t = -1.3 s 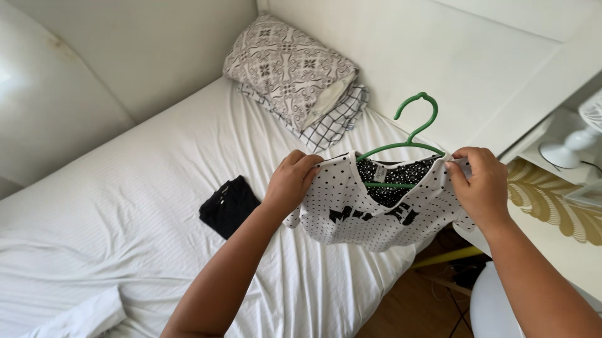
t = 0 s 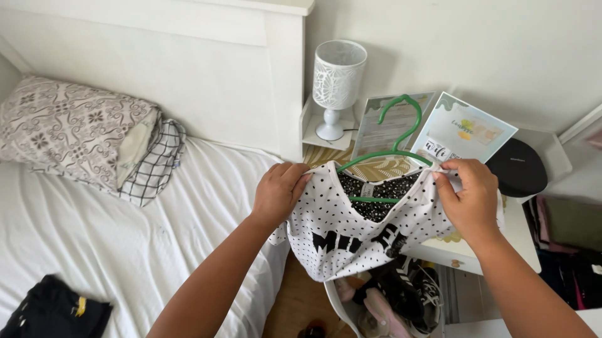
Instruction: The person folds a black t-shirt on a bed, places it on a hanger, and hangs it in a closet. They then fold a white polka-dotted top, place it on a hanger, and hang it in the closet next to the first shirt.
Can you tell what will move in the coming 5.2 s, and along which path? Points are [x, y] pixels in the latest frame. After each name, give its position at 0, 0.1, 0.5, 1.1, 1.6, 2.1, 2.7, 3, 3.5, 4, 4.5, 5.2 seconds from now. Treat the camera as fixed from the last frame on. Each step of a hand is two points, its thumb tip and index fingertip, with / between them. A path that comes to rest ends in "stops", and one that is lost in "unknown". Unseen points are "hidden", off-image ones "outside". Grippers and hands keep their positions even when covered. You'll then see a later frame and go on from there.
white polka-dot top: [362, 230] [374, 222] [413, 199] [551, 168] outside outside outside outside outside outside outside outside
green plastic hanger: [393, 152] [412, 142] [477, 110] outside outside outside outside outside outside outside outside outside
left hand: [309, 174]/[305, 168] [323, 168]/[320, 162] [373, 138]/[367, 132] [495, 103]/[491, 91] outside outside outside outside outside outside outside outside
right hand: [436, 173]/[445, 169] [451, 166]/[462, 163] [507, 144]/[519, 140] outside outside outside outside outside outside outside outside outside

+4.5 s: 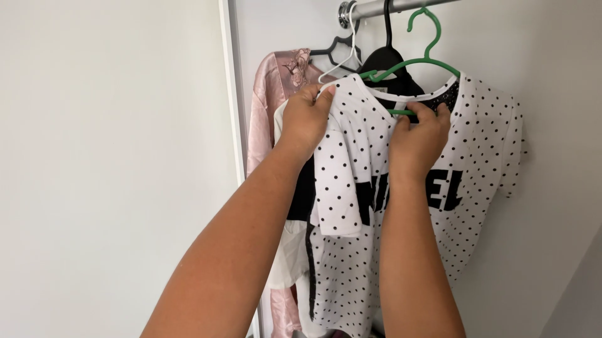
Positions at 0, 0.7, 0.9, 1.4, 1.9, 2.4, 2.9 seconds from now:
white polka-dot top: [378, 192] [387, 177] [390, 172] [391, 176] [414, 180] [403, 174] [392, 179]
green plastic hanger: [424, 61] [435, 44] [440, 43] [446, 50] [445, 55] stops
left hand: [333, 87]/[335, 92] [375, 62]/[378, 54] [370, 56]/[372, 47] [368, 95]/[367, 77] [368, 156]/[352, 131] [348, 99]/[340, 97] [370, 106]/[378, 75]
right hand: [405, 118]/[410, 107] [413, 90]/[419, 80] [423, 87]/[422, 78] [426, 103]/[424, 94] [422, 139]/[443, 126] [385, 164]/[403, 150] [390, 111]/[399, 97]

